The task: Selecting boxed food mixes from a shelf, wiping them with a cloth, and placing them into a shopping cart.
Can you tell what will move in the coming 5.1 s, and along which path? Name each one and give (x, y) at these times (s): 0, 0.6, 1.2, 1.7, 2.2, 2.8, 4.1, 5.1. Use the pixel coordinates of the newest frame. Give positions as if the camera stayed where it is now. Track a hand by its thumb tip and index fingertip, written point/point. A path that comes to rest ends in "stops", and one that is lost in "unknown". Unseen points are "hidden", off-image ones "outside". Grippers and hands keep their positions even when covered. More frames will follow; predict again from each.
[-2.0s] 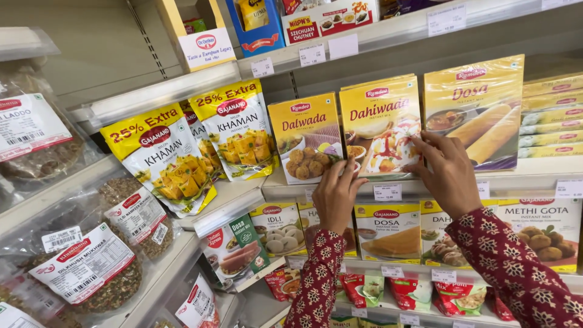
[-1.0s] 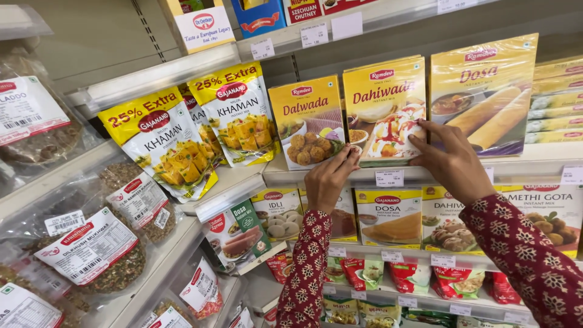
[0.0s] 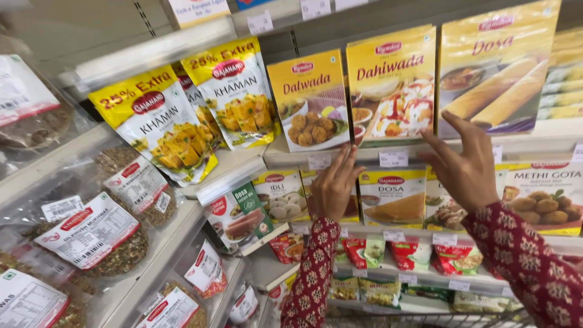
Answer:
left hand: (363, 170)/(355, 151) outside/(377, 311) outside outside outside outside outside outside/(422, 320)
right hand: (422, 156)/(421, 134) (430, 314)/(420, 305) outside outside outside outside outside outside

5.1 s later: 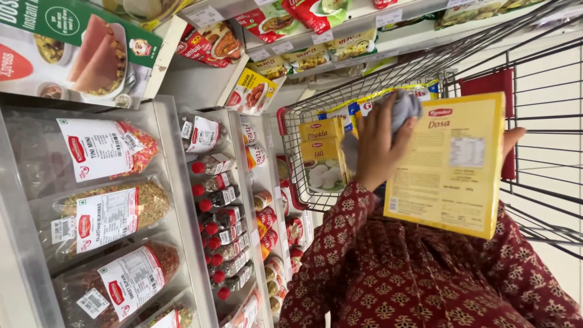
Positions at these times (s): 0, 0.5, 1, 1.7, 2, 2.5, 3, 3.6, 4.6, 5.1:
yellow Dosa mix box: (445, 166) (443, 157) (459, 129) (438, 132) (444, 143) (390, 132) (415, 84) hidden hidden hidden
grey cloth: (399, 111) (390, 122) (393, 154) (418, 179) (359, 161) (395, 181) (395, 181) hidden hidden hidden
left hand: (415, 125)/(399, 93) (392, 139)/(385, 119) (393, 173)/(375, 148) (415, 191)/(415, 181) (389, 177)/(383, 160) (378, 169)/(372, 142) (374, 134)/(360, 84) unknown
right hand: (496, 119)/(460, 113) (501, 151)/(487, 137) (482, 138)/(467, 114) (460, 143)/(449, 118) (450, 148)/(443, 127) (419, 147)/(420, 125) (422, 149)/(474, 78) unknown

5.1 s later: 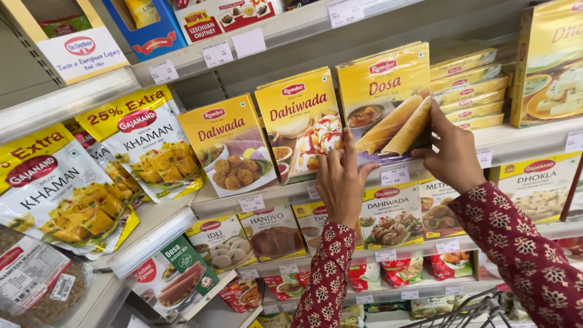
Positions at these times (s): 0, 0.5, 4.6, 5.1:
wire shopping cart with red trim: (465, 314) (465, 314) outside outside
left hand: (377, 166)/(347, 130) (373, 165)/(345, 131) outside outside

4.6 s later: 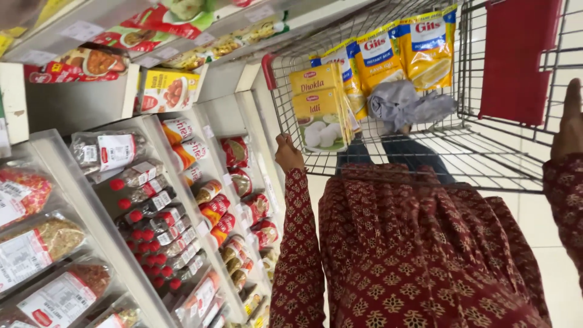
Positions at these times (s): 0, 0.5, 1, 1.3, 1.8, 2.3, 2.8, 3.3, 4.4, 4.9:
yellow Idli mix box: (319, 120) (319, 120) (319, 120) (319, 120) (319, 120) (335, 120) (340, 122) (346, 147) (436, 147) (508, 143)
grey cloth: (405, 105) (405, 105) (405, 105) (426, 91) (396, 105) (335, 160) (326, 181) (340, 192) (422, 226) outside
wire shopping cart with red trim: (437, 100) (444, 101) (450, 102) (449, 101) (460, 91) stops
left hand: (289, 143)/(287, 139) (299, 142)/(296, 140) (315, 148)/(309, 146) (313, 141)/(299, 133) (354, 148)/(323, 130) (336, 161)/(344, 165) (310, 170)/(318, 161) (399, 137)/(386, 121) (470, 155)/(451, 125) (418, 161)/(421, 127)

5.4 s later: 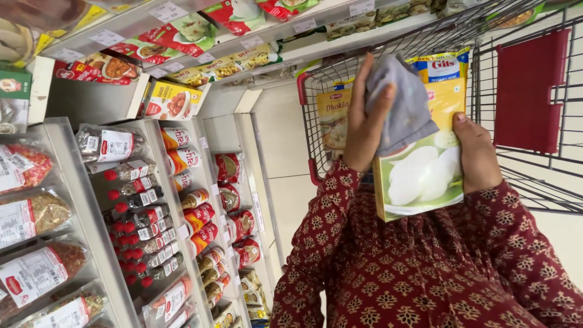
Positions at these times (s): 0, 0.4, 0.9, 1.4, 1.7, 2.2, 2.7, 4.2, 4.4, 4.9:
yellow Idli mix box: (421, 150) (427, 100) (425, 183) (461, 140) (457, 118) (453, 122) (453, 139) outside hidden hidden
grey cloth: (398, 105) (387, 151) (423, 141) (400, 156) (398, 155) (407, 157) (381, 125) hidden hidden hidden
left hand: (389, 91)/(372, 55) (411, 162)/(392, 134) (465, 152)/(458, 92) (393, 145)/(388, 138) (383, 151)/(380, 134) (418, 180)/(416, 157) (387, 146)/(358, 113) (373, 23)/outside unknown
right hand: (461, 115)/(439, 122) (425, 123)/(458, 74) (485, 148)/(446, 132) (530, 124)/(490, 95) (530, 112)/(512, 78) (523, 107)/(486, 79) (511, 116)/(490, 106) (499, 23)/outside unknown

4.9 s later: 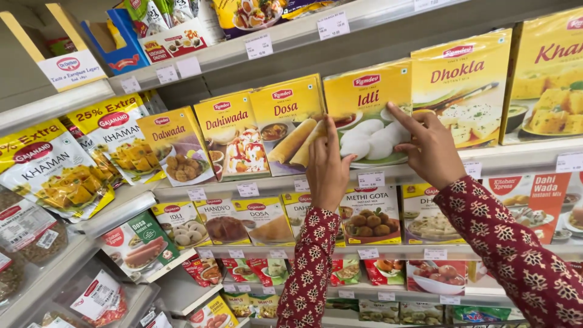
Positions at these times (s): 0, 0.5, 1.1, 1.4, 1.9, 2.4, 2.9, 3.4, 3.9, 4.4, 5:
left hand: (354, 155)/(326, 115) (357, 162)/(334, 134) (351, 167)/(341, 145) (349, 164)/(342, 148) (348, 167)/(335, 157) (348, 165)/(339, 153) (356, 177)/(341, 157) (379, 284)/(365, 264) outside outside outside
right hand: (402, 148)/(389, 107) (398, 147)/(392, 103) (395, 155)/(385, 117) (396, 150)/(388, 128) (396, 158)/(395, 136) (399, 155)/(401, 136) (406, 159)/(408, 149) (430, 275)/(421, 273) outside outside outside

